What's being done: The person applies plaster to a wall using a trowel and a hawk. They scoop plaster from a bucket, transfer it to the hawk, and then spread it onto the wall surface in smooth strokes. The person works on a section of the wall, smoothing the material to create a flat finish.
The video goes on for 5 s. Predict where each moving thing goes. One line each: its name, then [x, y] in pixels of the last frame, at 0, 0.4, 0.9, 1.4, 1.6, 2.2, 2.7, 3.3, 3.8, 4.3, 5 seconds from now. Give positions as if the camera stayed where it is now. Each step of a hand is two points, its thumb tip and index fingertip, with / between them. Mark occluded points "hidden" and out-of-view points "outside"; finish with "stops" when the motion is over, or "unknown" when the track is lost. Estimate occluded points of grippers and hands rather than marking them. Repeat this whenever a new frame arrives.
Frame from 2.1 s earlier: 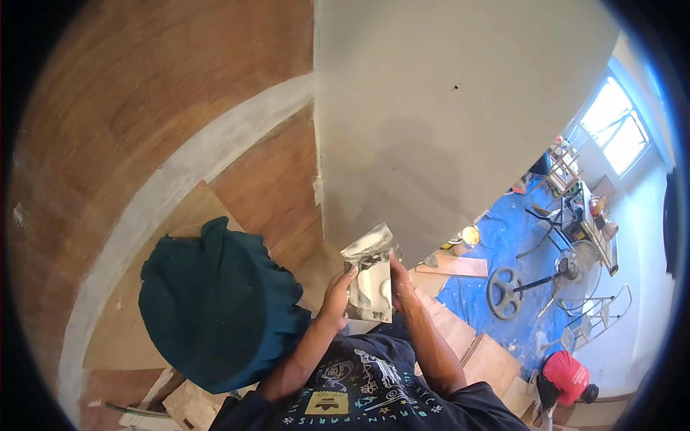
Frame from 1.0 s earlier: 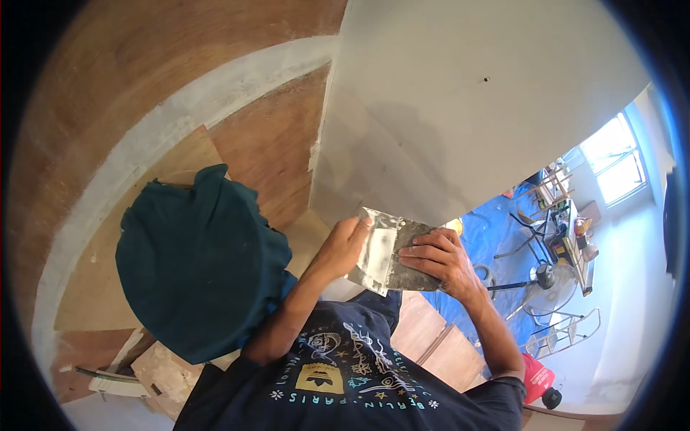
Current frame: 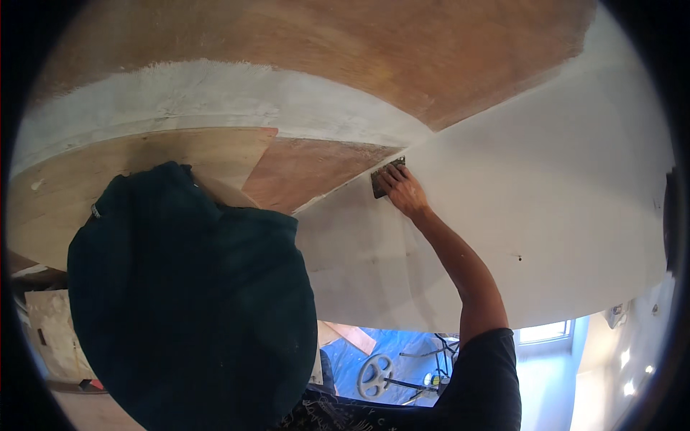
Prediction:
wide plaster-smeared metal scraper (hawk): [317, 366] [316, 355] [323, 361] [333, 363] [339, 364] [367, 317] [331, 336] [327, 339] [336, 347] [345, 351] [332, 328]
dark metal scraper (trowel): [387, 178] [383, 180] [401, 255] [420, 328] [433, 341] [394, 320] [397, 188] [407, 224] [430, 306] [431, 359] [374, 294]
left hand: [294, 330]/[301, 341] [294, 332]/[302, 342] [307, 340]/[309, 345] [323, 339]/[326, 349] [334, 342]/[335, 342] [349, 300]/[361, 300] [295, 316]/[300, 311] [299, 325]/[298, 320] [316, 324]/[321, 322] [333, 327]/[341, 329] [313, 307]/[325, 303]
right hand: [389, 188]/[382, 176] [385, 188]/[379, 181] [403, 262]/[397, 255] [422, 335]/[415, 325] [436, 349]/[427, 338] [399, 330]/[395, 313] [400, 197]/[391, 187] [411, 232]/[402, 223] [431, 315]/[424, 301] [430, 369]/[426, 354] [388, 312]/[381, 294]

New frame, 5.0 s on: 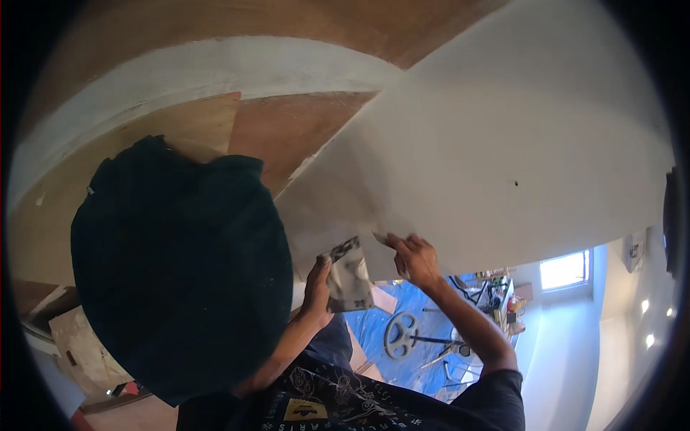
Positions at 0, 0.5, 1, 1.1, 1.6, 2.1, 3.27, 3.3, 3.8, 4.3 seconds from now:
wide plaster-smeared metal scraper (hawk): [348, 277] [339, 295] [331, 310] [330, 311] [354, 312] [390, 272] [354, 302] [357, 303] [371, 310] [361, 301]
dark metal scraper (trowel): [385, 239] [365, 132] [390, 201] [399, 224] [457, 298] [413, 268] [432, 219] [437, 226] [458, 307] [359, 280]
left hand: [327, 258]/[338, 254] [301, 290]/[311, 288] [300, 294]/[307, 293] [306, 295]/[310, 294] [335, 292]/[337, 292] [373, 258]/[384, 256] [332, 285]/[338, 284] [334, 285]/[339, 284] [358, 288]/[365, 287] [356, 278]/[358, 272]
right hand: [401, 255]/[391, 239] [367, 143]/[357, 134] [393, 209]/[383, 198] [403, 232]/[393, 220] [455, 308]/[447, 294] [418, 285]/[412, 267] [438, 231]/[427, 219] [441, 239]/[430, 227] [460, 318]/[458, 302] [352, 289]/[357, 278]

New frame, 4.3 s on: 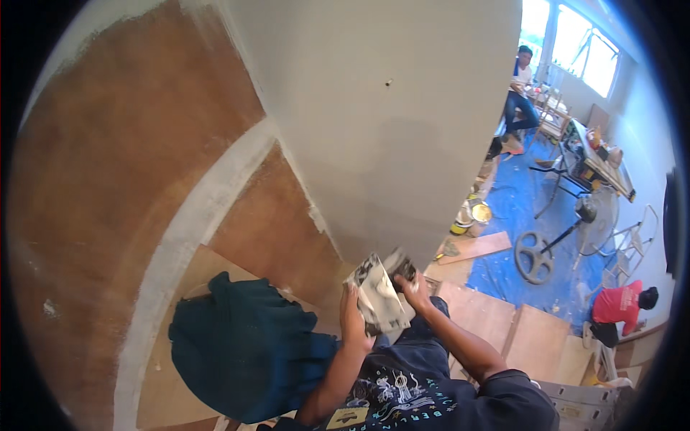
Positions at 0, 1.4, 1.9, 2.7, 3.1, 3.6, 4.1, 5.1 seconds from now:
wide plaster-smeared metal scraper (hawk): [377, 296] [388, 300] [397, 272] [364, 300] [400, 285] [396, 257] [371, 208] [391, 264]
dark metal scraper (trowel): [399, 268] [464, 217] [428, 286] [445, 230] [443, 271] [436, 265] [444, 235] [416, 256]
left hand: [350, 286]/[361, 276] [367, 286]/[373, 279] [389, 262]/[398, 259] [346, 289]/[355, 282] [385, 273]/[397, 270] [380, 249]/[390, 245] [338, 224]/[343, 211] [361, 251]/[383, 241]
right hand: [398, 280]/[397, 268] [476, 226]/[462, 215] [427, 289]/[433, 273] [453, 238]/[442, 226] [442, 284]/[441, 280] [440, 270]/[437, 268] [453, 248]/[466, 222] [430, 279]/[413, 257]

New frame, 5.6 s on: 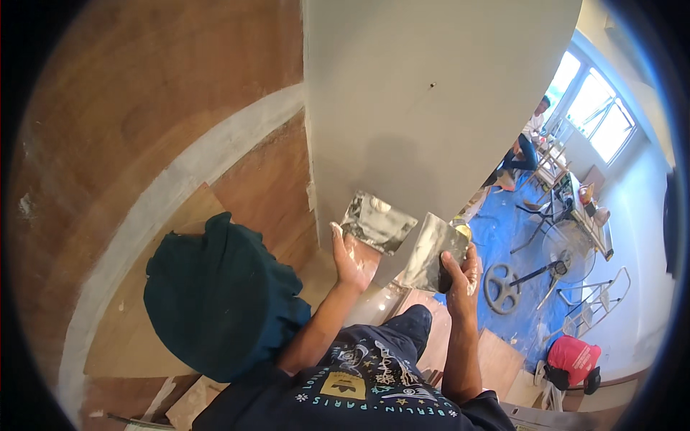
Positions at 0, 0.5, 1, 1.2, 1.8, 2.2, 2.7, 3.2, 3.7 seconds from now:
wide plaster-smeared metal scraper (hawk): [378, 223] [394, 237] [396, 286] [337, 254] outside outside outside outside outside
dark metal scraper (trowel): [434, 254] [417, 246] [429, 219] [436, 222] [411, 183] outside hidden hidden hidden
left hand: [335, 222]/[367, 205] [389, 238]/[395, 247] [397, 262]/[386, 275] [305, 236]/[301, 246] unknown
right hand: [447, 255]/[456, 240] [428, 253]/[441, 235] [441, 225]/[442, 213] [441, 221]/[434, 217] [423, 180]/[414, 179] outside unknown

